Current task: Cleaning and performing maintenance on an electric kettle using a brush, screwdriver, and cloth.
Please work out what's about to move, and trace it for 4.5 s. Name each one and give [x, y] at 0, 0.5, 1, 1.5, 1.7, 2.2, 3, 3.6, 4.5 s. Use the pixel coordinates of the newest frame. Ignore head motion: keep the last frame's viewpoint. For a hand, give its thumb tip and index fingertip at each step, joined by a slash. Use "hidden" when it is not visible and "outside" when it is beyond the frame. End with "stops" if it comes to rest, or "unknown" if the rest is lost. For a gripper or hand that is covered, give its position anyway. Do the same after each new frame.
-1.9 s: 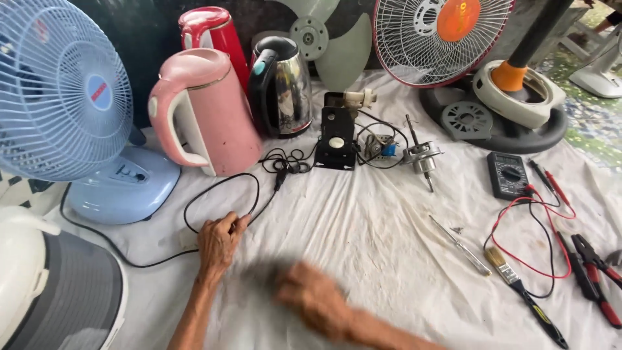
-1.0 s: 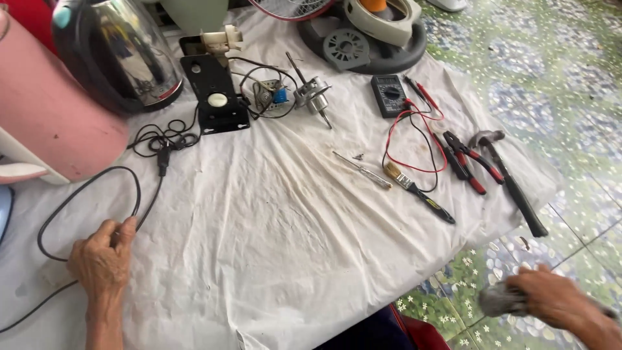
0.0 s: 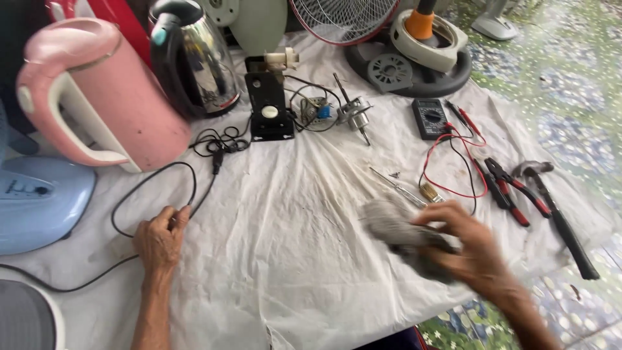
gray speckled cloth: [403, 236] [316, 230] [320, 233] [272, 190] [274, 164] [277, 211] [293, 203] stops
black power cord: [170, 197] [168, 196] [168, 197] [162, 195] [154, 197] [160, 197] [174, 197] stops
right hand: [421, 257]/[416, 228] [338, 238]/[334, 215] [343, 233]/[339, 228] [292, 169]/[284, 167] [331, 127]/[316, 115] [322, 191]/[320, 169] [293, 215]/[287, 187] [293, 214]/[286, 190] [290, 216]/[283, 191]

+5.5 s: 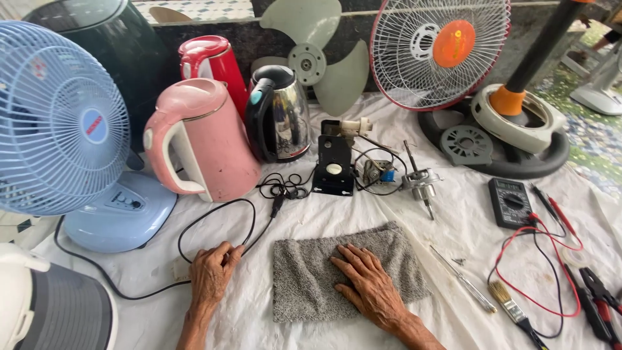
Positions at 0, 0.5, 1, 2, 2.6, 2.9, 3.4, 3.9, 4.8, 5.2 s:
gray speckled cloth: [345, 274] [338, 273] [351, 269] [330, 270] stops
black power cord: [231, 233] [224, 232] [218, 235] [216, 236] [214, 234] [218, 231] [222, 237] stops
small translucent plastic piece: [181, 270] [181, 270] [181, 270] [181, 270] [181, 270] [181, 270] [181, 270] [179, 267] [171, 236] [167, 223]
left hand: [244, 249]/[230, 261] [240, 249]/[230, 261] [242, 249]/[230, 259] [242, 246]/[227, 260] [242, 246]/[231, 255] [243, 249]/[235, 249] [256, 258]/[242, 253] [187, 280]/[178, 250] [188, 225]/[151, 209] [190, 330]/[177, 301]
right hand: [335, 286]/[333, 257] [380, 250]/[378, 235] [394, 248]/[405, 230] [332, 310]/[333, 253] [329, 306]/[320, 265] [328, 304]/[320, 264] [327, 301]/[320, 264] [329, 300]/[321, 264] [329, 297]/[323, 263] [332, 294]/[324, 260]

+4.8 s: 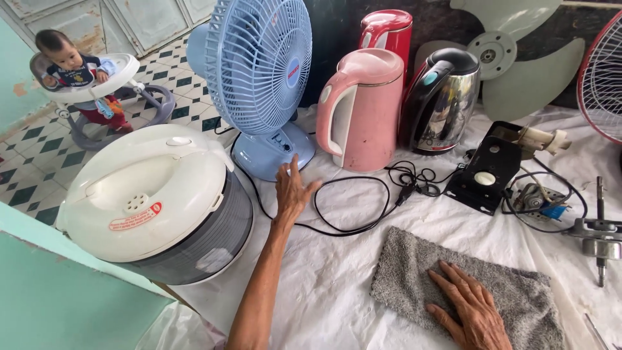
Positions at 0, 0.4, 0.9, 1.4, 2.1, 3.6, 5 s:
left hand: [322, 182]/[298, 157] [304, 267]/[302, 239] [126, 256]/[114, 242] [163, 158]/[145, 136] [163, 155]/[145, 139] [160, 155]/[144, 139] [154, 150]/[137, 139]
right hand: [428, 309]/[432, 272] [429, 307]/[433, 271] [430, 300]/[437, 269] [435, 301]/[439, 268] [382, 333]/[371, 289] outside [326, 349]/[317, 308]

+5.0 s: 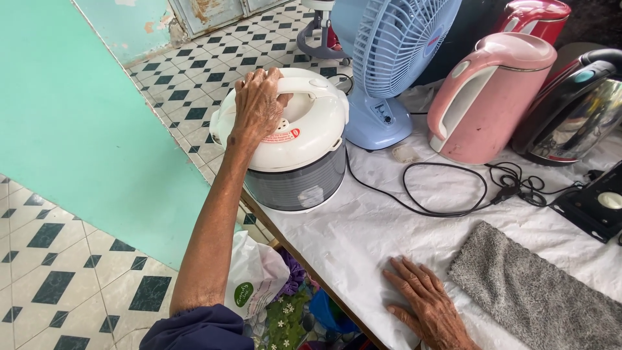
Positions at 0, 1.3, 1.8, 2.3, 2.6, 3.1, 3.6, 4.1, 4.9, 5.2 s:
white and gray rice cooker: [284, 138] [280, 146] [258, 178] [258, 188] [309, 200] [491, 283] [544, 315] [538, 318] [532, 305] [511, 299]
left hand: [290, 94]/[281, 81] [289, 141]/[277, 110] [251, 177]/[240, 158] [239, 195]/[229, 176] [306, 181]/[297, 145] [568, 239]/[582, 197] outside outside outside outside
right hand: [386, 309]/[385, 273] [387, 289]/[384, 265] [352, 204]/[341, 199] [341, 214]/[327, 216] [403, 249]/[386, 238] outside/[555, 333] outside outside outside outside

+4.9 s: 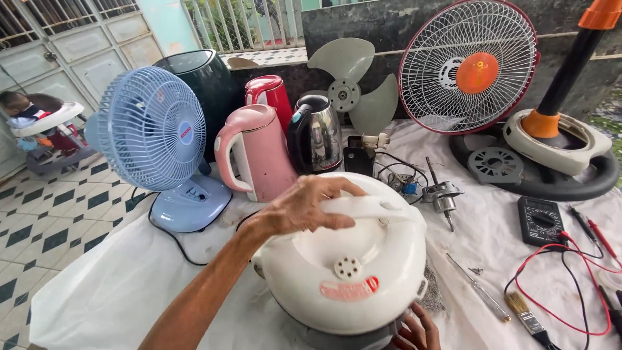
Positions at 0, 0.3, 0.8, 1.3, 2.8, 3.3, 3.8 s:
white and gray rice cooker: [345, 258] [342, 261] [341, 264] [330, 264] [340, 259] stops
left hand: [349, 228]/[362, 192] [355, 215]/[389, 190] [360, 221]/[383, 206] [209, 174]/[183, 141] unknown
right hand: [407, 335]/[413, 309] [402, 335]/[409, 312] [387, 348]/[413, 315] [386, 343]/[412, 308] outside outside outside

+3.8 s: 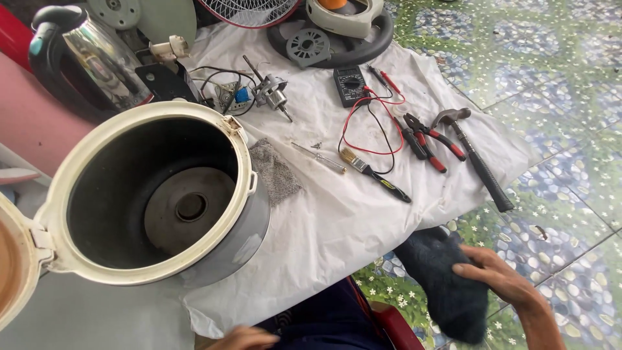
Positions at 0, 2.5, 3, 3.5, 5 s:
white and gray rice cooker: [155, 196] hidden [160, 209] [153, 197] [153, 200]
dark blue fluffy cloth: [447, 282] [271, 198] [319, 190] [348, 187] [217, 131]
right hand: [458, 270]/[445, 258] [286, 162]/[281, 151] [349, 165]/[346, 153] [373, 181]/[369, 168] [235, 166]/[206, 145]

